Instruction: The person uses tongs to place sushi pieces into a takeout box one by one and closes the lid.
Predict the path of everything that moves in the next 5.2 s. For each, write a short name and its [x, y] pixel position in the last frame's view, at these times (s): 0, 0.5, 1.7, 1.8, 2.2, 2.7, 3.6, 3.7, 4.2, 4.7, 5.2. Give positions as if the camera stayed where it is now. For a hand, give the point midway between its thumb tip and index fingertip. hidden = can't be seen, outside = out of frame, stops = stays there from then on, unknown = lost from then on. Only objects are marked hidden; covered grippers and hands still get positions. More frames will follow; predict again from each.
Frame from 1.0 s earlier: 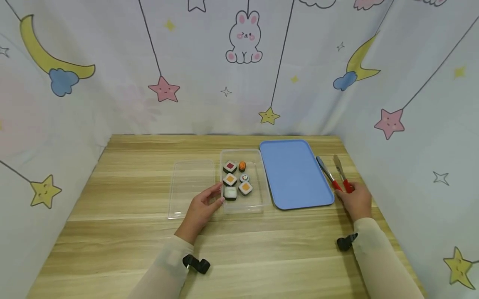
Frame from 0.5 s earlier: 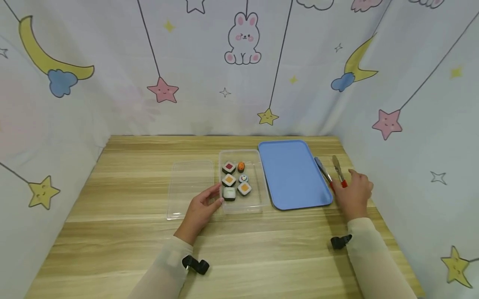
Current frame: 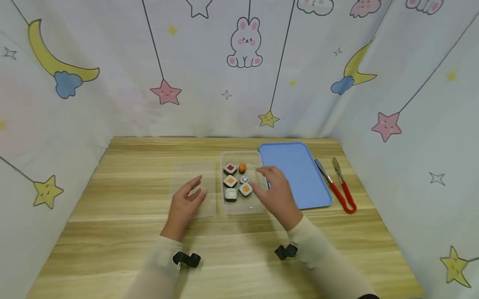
clear plastic lid: [195, 190] [195, 190] [193, 192] [192, 193] [186, 187] [202, 177] [228, 169] [229, 168] [234, 156] [238, 147] [242, 146]
left hand: [201, 183] [175, 181] [169, 184] [167, 183] [161, 180] [177, 173] [202, 162] [203, 160] [209, 156] [212, 154] [215, 157]
right hand: [249, 176] [194, 197] [201, 190] [200, 189] [199, 180] [221, 165] [246, 160] [247, 159] [252, 154] [255, 150] [259, 151]

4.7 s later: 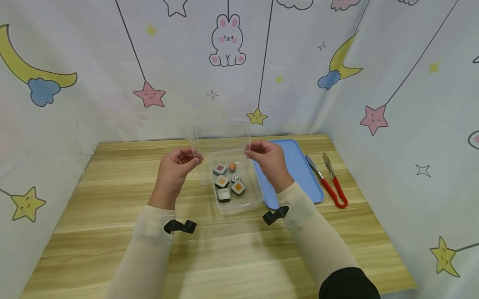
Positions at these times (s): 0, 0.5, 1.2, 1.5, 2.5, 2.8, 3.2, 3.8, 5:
clear plastic lid: [222, 148] [227, 147] [234, 161] [234, 162] [231, 168] [233, 169] [234, 170] [236, 174] [235, 178]
left hand: [197, 156] [200, 159] [206, 164] [205, 164] [203, 161] [204, 161] [205, 163] [210, 170] [210, 174]
right hand: [241, 150] [246, 151] [249, 154] [248, 157] [248, 159] [250, 156] [250, 162] [250, 164] [248, 169]

